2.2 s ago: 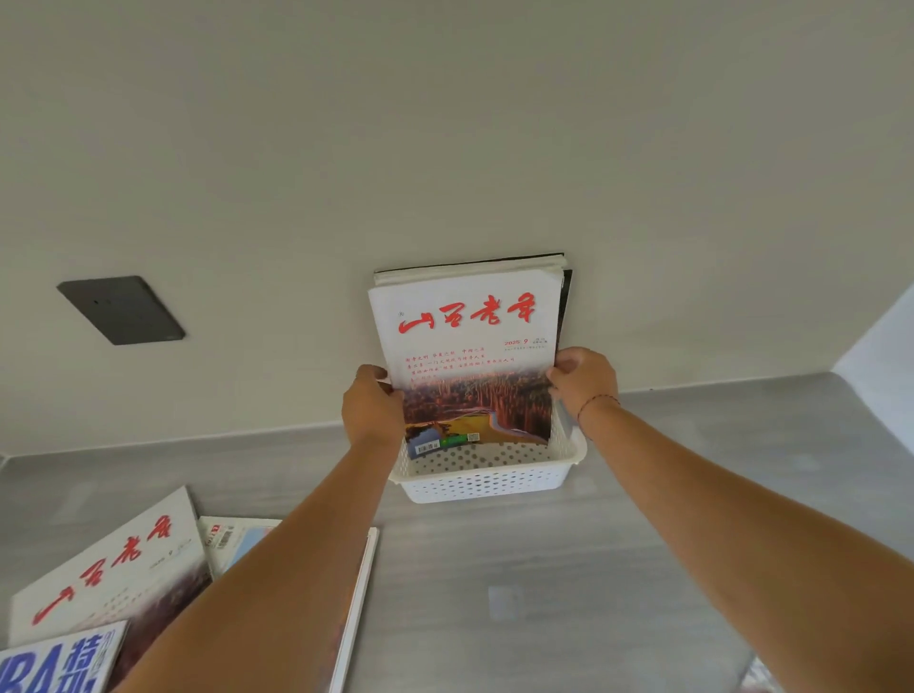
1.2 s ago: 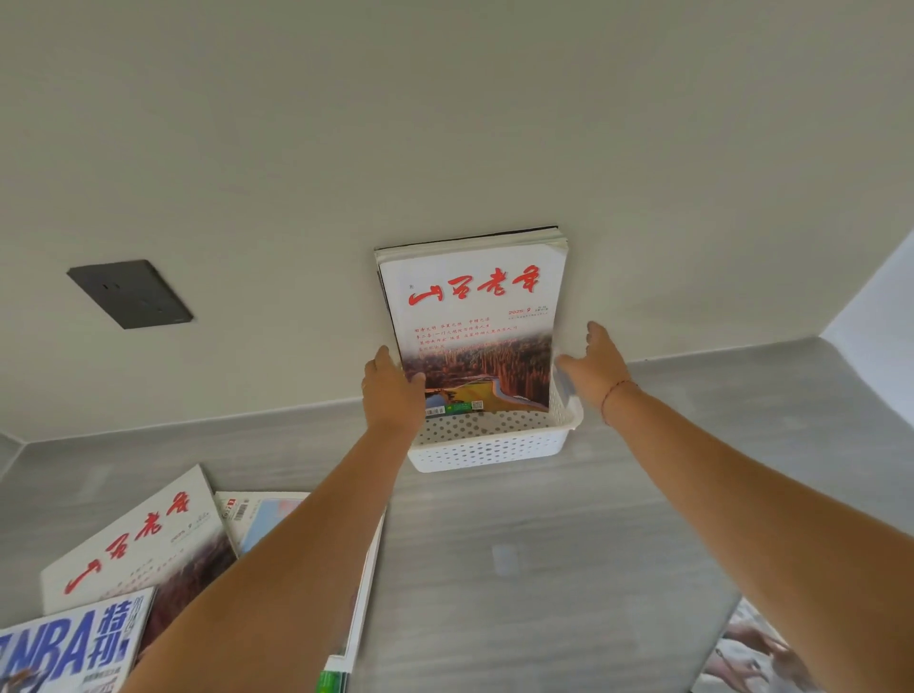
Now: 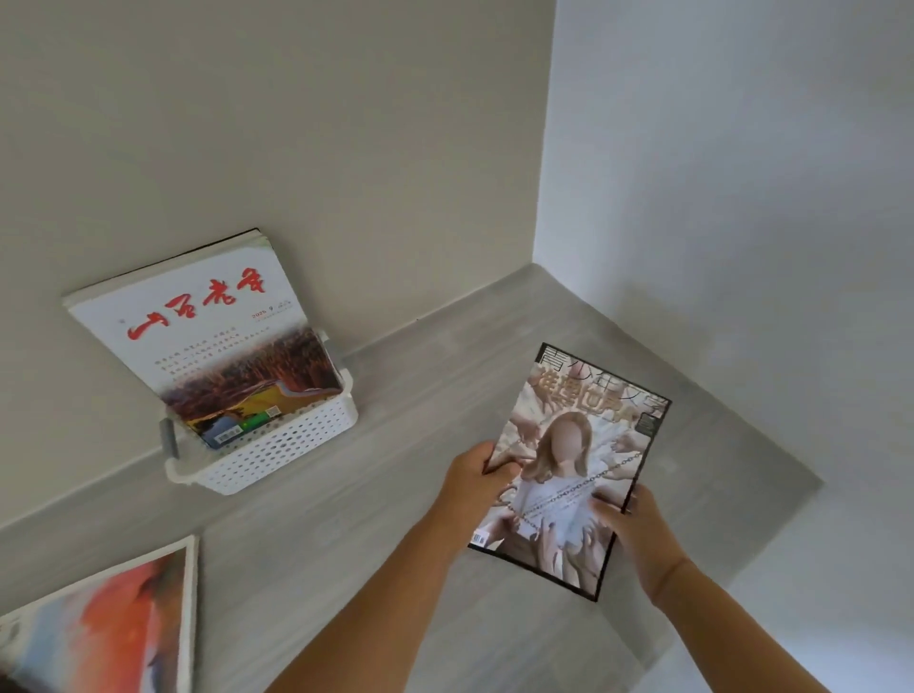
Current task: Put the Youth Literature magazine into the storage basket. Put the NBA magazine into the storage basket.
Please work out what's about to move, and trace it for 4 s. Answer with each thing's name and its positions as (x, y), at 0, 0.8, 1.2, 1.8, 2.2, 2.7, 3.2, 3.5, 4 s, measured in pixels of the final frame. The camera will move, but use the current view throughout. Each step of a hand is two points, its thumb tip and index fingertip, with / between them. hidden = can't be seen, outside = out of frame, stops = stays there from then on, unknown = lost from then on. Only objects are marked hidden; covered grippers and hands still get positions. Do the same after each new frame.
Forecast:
Youth Literature magazine with girl on cover: (568, 469) (264, 333) (280, 362) (270, 361) (265, 356) stops
left hand: (514, 469)/(518, 465) (184, 372)/(175, 391) (196, 376)/(179, 371) (189, 379)/(174, 370) (177, 398)/(134, 401) outside outside outside outside
right hand: (588, 504)/(592, 490) (297, 333)/(297, 332) (277, 335)/(307, 298) (270, 334)/(306, 315) (269, 339)/(315, 301) (161, 657)/(190, 603) outside outside outside

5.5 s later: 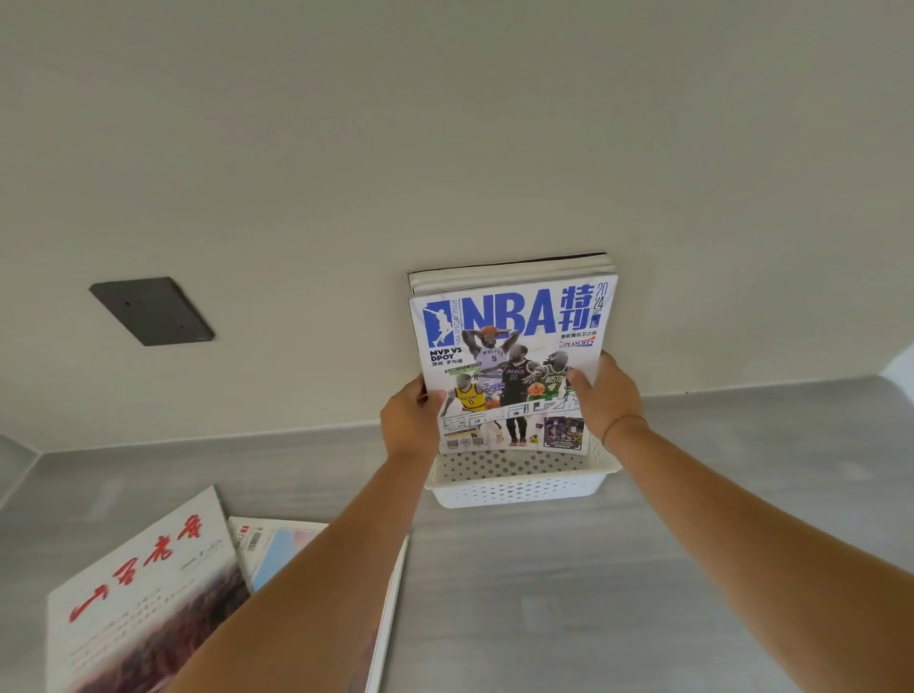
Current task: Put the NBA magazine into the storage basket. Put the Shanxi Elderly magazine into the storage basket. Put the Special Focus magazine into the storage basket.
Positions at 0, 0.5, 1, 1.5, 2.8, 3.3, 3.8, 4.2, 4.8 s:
NBA magazine with bright blue title and several players: (511, 372) (513, 373) (455, 426) (455, 426) (455, 426) hidden hidden hidden hidden
Shanxi Elderly magazine with autumn forest cover: (154, 607) (154, 607) (154, 607) (202, 621) (508, 349) (522, 369) (516, 372) (513, 375) (501, 386)
Special Focus magazine with red and blue cover: (278, 550) (278, 550) (278, 550) (278, 550) (278, 550) (278, 550) (278, 550) (278, 550) (260, 634)
left hand: (438, 390)/(444, 382) (434, 387)/(439, 381) (294, 502)/(272, 491) (81, 690)/outside (392, 386)/(396, 373) (438, 397)/(437, 393) (433, 396)/(441, 380) (401, 416)/(387, 398) outside
right hand: (572, 369)/(580, 357) (573, 377)/(578, 366) (467, 463)/(489, 434) (231, 615)/(268, 573) (575, 374)/(567, 366) (591, 383)/(586, 384) (571, 377)/(581, 353) (566, 388)/(587, 369) (322, 585)/(354, 524)

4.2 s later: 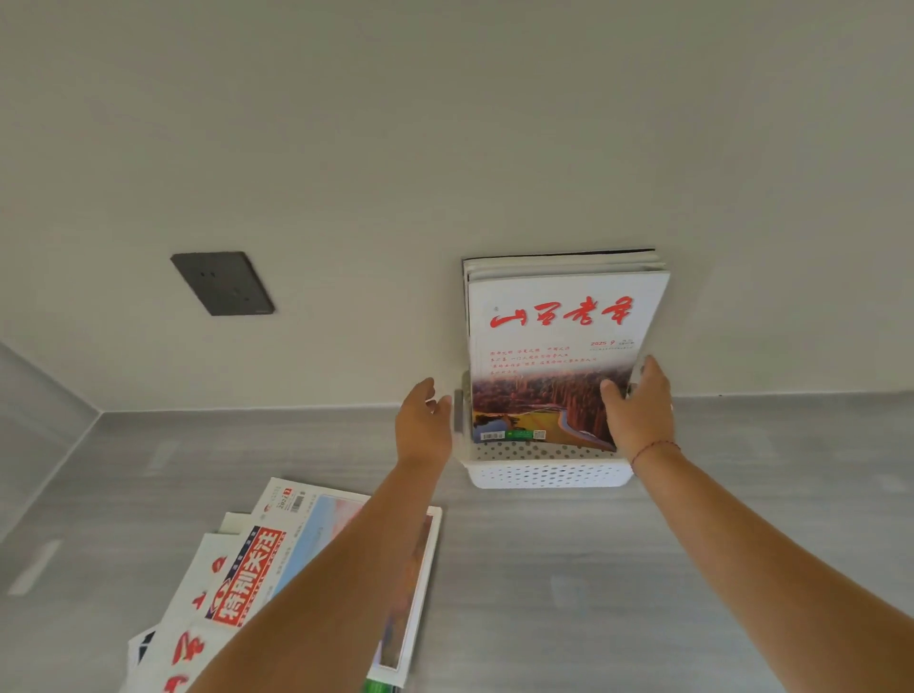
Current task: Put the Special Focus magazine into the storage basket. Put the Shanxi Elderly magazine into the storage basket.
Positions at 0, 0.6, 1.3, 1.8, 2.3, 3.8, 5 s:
Special Focus magazine with red and blue cover: (307, 550) (287, 599) (303, 576) (462, 403) (552, 364) (529, 404) (529, 404)
Shanxi Elderly magazine with green landscape cover: (193, 607) (193, 607) (193, 607) (193, 607) (193, 607) (193, 607) (242, 648)
left hand: (445, 396)/(432, 378) (271, 643)/(251, 639) (288, 594)/(308, 564) (405, 421)/(409, 413) (482, 386)/(485, 380) (287, 534)/(272, 523) outside
right hand: (607, 379)/(628, 363) (365, 547)/(394, 495) (382, 539)/(405, 520) (553, 425)/(553, 418) (608, 393)/(602, 388) (440, 509)/(467, 475) (332, 630)/(342, 598)

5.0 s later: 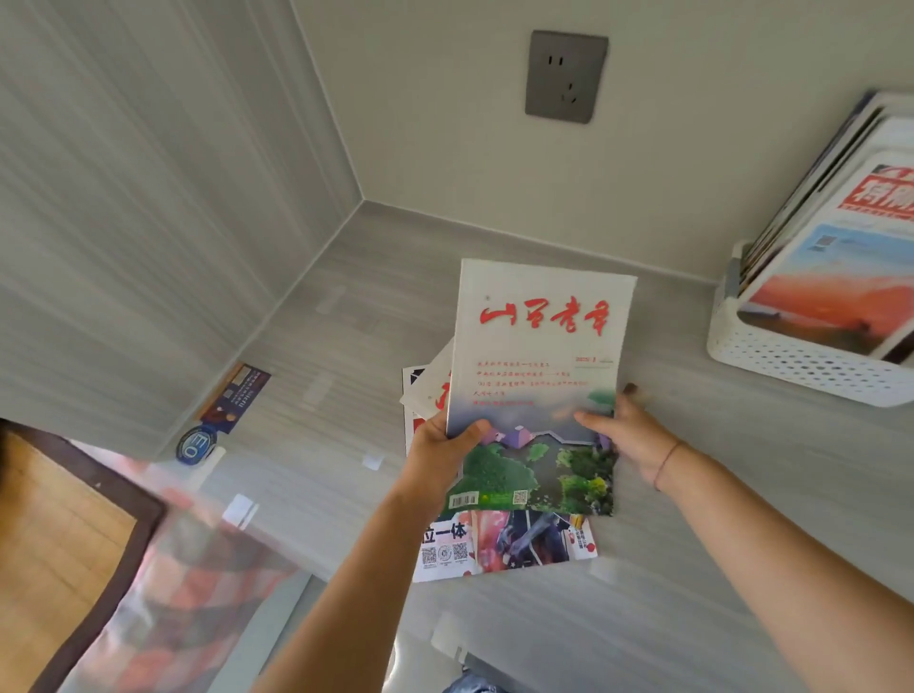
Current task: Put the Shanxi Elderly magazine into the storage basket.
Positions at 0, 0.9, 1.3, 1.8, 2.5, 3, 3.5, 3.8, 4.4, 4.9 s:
Shanxi Elderly magazine with green landscape cover: (534, 393) outside (877, 242) (889, 252) (899, 250) (899, 250) (899, 250) (899, 250) (899, 250) hidden
Shanxi Elderly magazine with purple night cover: hidden (509, 350) (509, 350) (509, 350) (509, 350) (522, 407) (531, 391) (573, 363) (870, 213) outside
left hand: (487, 427)/(486, 428) (826, 205)/(834, 191) (775, 249)/(757, 237) (784, 247)/(785, 239) (568, 365)/(546, 357) (486, 429)/(465, 430) (496, 396)/(489, 397) (520, 382)/(536, 372) (715, 262)/(731, 248) (784, 258)/(799, 257)
right hand: (574, 416)/(576, 399) outside outside outside (716, 361)/(732, 332) (592, 403)/(602, 373) (590, 427)/(599, 403) (612, 412)/(619, 396) outside outside

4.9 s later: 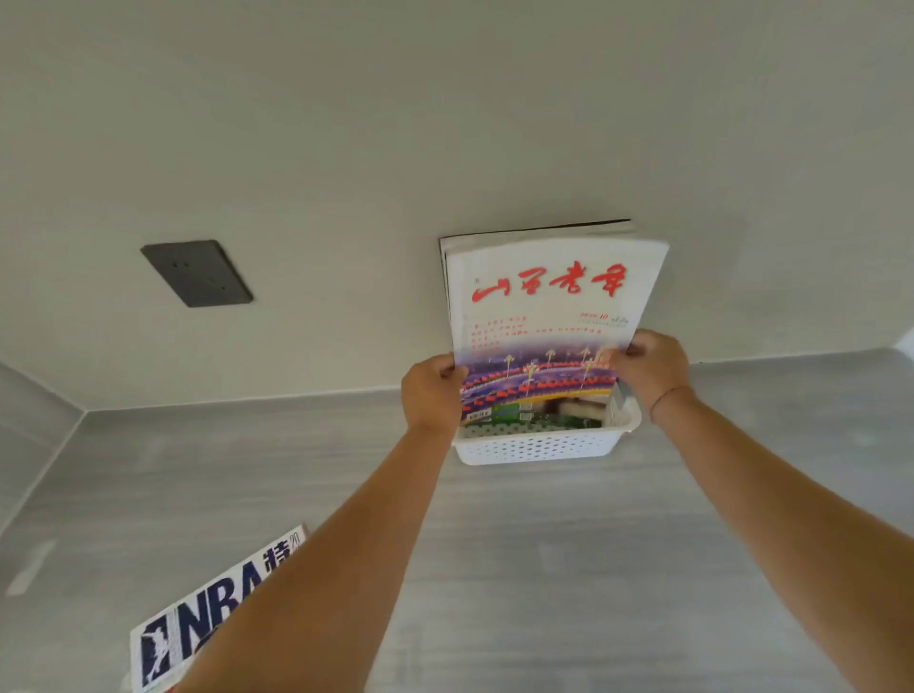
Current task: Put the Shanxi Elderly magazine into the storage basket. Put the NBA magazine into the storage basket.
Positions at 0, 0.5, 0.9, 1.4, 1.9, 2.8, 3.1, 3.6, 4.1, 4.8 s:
NBA magazine with navy title and large 3: (207, 614) (207, 614) (207, 614) (207, 614) outside (235, 679) (363, 556) (529, 295) (549, 327) (538, 347)
left hand: (459, 371)/(472, 365) (464, 368)/(467, 357) (468, 365)/(467, 361) (336, 497)/(314, 478) outside (168, 682)/(182, 654) (296, 587)/(299, 568) (438, 319)/(440, 305) (469, 341)/(471, 334) (462, 358)/(462, 343)
right hand: (604, 353)/(601, 346) (599, 345)/(602, 336) (594, 344)/(603, 339) (470, 478)/(499, 440) (306, 663)/(337, 613) (337, 641)/(336, 620) (453, 535)/(445, 522) (600, 310)/(601, 301) (611, 342)/(611, 337) (593, 334)/(604, 308)

